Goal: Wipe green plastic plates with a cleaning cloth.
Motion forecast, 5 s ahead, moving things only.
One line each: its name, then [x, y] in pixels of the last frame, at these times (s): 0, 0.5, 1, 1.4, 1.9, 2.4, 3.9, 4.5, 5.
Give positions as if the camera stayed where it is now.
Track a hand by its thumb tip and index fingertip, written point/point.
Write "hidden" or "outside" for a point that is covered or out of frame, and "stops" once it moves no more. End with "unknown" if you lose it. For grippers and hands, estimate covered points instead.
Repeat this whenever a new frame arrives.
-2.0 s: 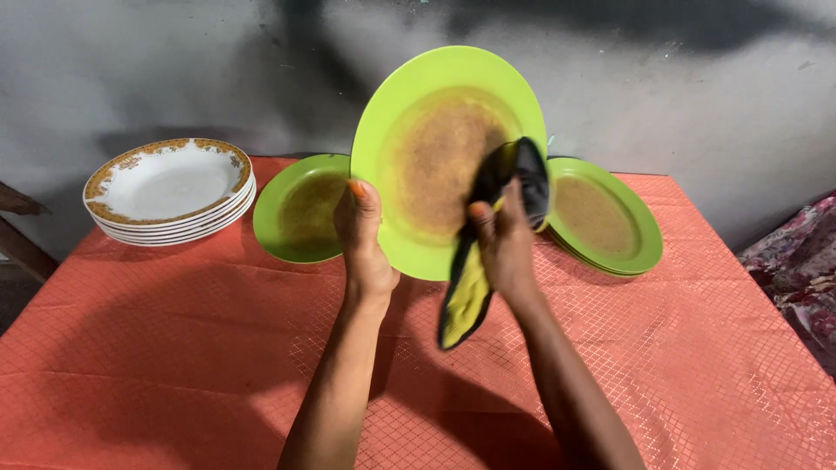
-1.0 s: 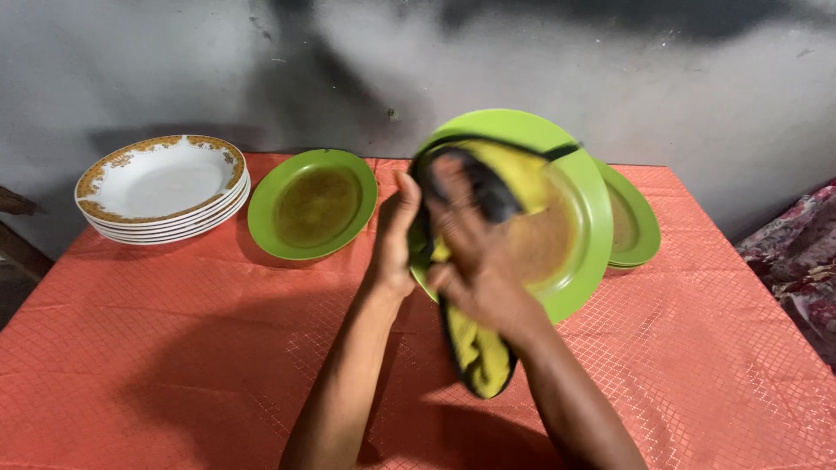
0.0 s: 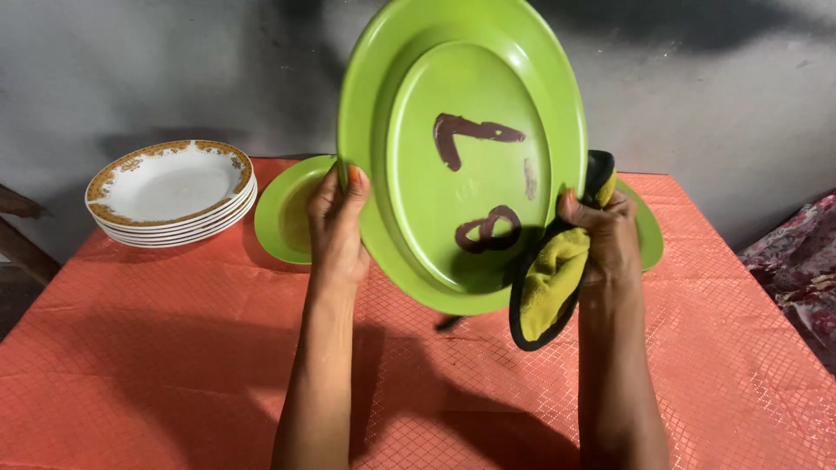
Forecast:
green oval plastic plate: [462, 157] [504, 229] [385, 143] [509, 242] [402, 146] [364, 172] [610, 213] [602, 218] [605, 225]
green oval plastic plate: [295, 211] [295, 211] [295, 211] [295, 211] [295, 211] hidden [346, 205] [370, 208] [416, 189]
yellow and black cleaning cloth: [559, 261] [564, 204] [422, 240] [566, 209] [477, 235] [500, 203] [576, 260] [595, 302] [644, 287]
left hand: [358, 172]/[357, 169] [452, 200]/[458, 228] [277, 152]/[304, 180] [477, 201]/[487, 232] [325, 177]/[359, 204] [248, 153]/[279, 158] [328, 229]/[323, 237] [315, 217]/[319, 225] [340, 180]/[355, 194]
right hand: [547, 192]/[561, 184] [517, 218]/[527, 156] [390, 316]/[380, 304] [521, 210]/[530, 157] [456, 239]/[471, 180] [480, 244]/[478, 216] [637, 238]/[655, 256] [632, 243]/[643, 272] [668, 214]/[683, 252]

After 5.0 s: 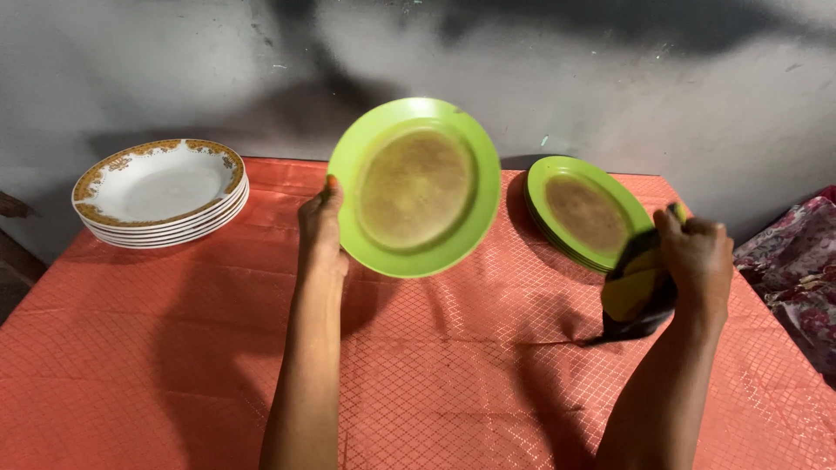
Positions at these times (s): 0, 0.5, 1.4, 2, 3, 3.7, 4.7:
green oval plastic plate: [413, 187] [506, 208] [537, 219] [538, 229] [506, 166] [505, 183] [486, 183]
yellow and black cleaning cloth: [637, 285] [499, 205] [509, 233] [510, 239] [532, 212] [580, 254] [464, 220]
left hand: [336, 178]/[351, 192] [409, 178]/[417, 213] [432, 193]/[441, 222] [455, 201]/[471, 220] [433, 189]/[440, 217] [377, 171]/[358, 158] [406, 164]/[422, 181]
right hand: [661, 212]/[675, 250] [429, 229]/[428, 201] [470, 252]/[470, 222] [472, 244]/[479, 220] [507, 196]/[534, 158] [582, 207]/[596, 211] [403, 265]/[404, 231]

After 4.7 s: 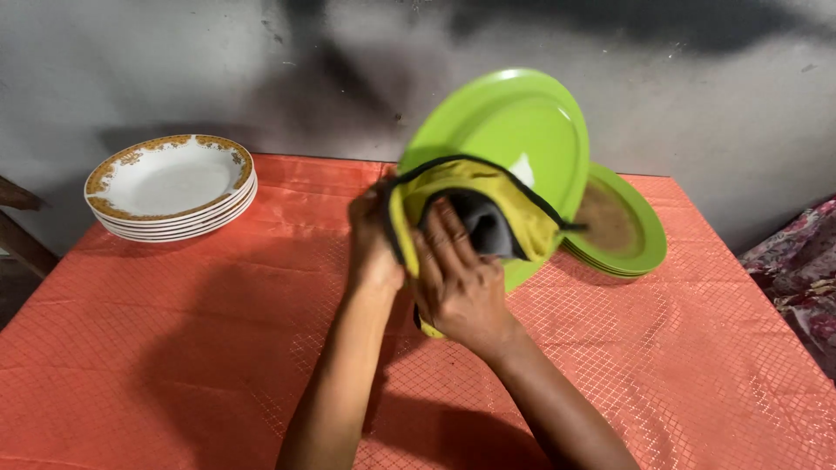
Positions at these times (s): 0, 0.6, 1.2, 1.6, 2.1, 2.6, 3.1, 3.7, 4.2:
green oval plastic plate: [494, 183] [511, 191] [520, 194] [496, 140] [529, 244] [496, 117] [402, 132] [501, 227] [391, 135]
yellow and black cleaning cloth: [470, 219] [490, 223] [616, 200] [475, 243] [647, 194] [543, 259] [478, 225] [543, 200] [438, 246]
left hand: [413, 162]/[429, 180] [433, 186]/[446, 208] [419, 190]/[438, 213] [395, 175]/[414, 200] [484, 227]/[482, 251] [376, 185]/[398, 193] [407, 163]/[363, 130] [451, 196]/[461, 217] [315, 161]/[318, 149]
right hand: [409, 264]/[410, 230] [455, 274]/[449, 233] [625, 181]/[652, 143] [434, 290]/[434, 253] [639, 186]/[646, 152] [551, 184]/[546, 179] [442, 261]/[442, 236] [501, 195]/[519, 167] [393, 286]/[387, 254]

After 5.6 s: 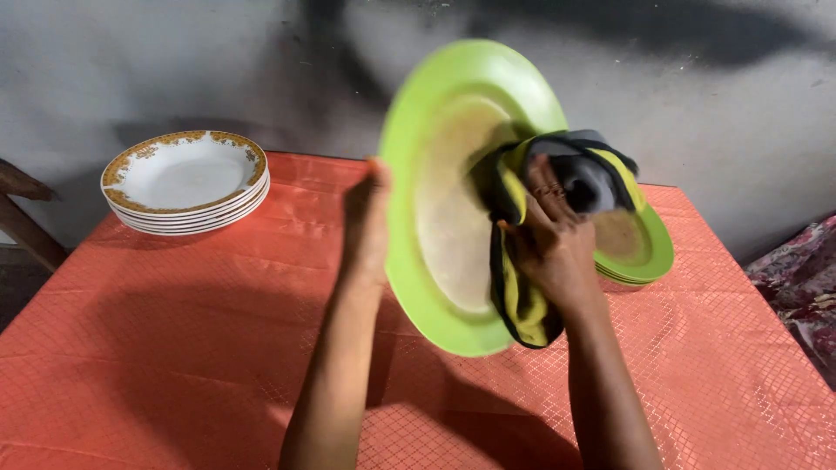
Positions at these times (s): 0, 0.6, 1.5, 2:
green oval plastic plate: [473, 198] [434, 183] [604, 215] [599, 219]
yellow and black cleaning cloth: [549, 209] [487, 233] [637, 248] [618, 257]
left hand: [379, 163]/[398, 195] [337, 149]/[356, 171] [402, 171]/[417, 159] [385, 189]/[392, 182]
right hand: [505, 224]/[508, 196] [458, 275]/[442, 237] [612, 231]/[606, 233] [580, 269]/[581, 243]

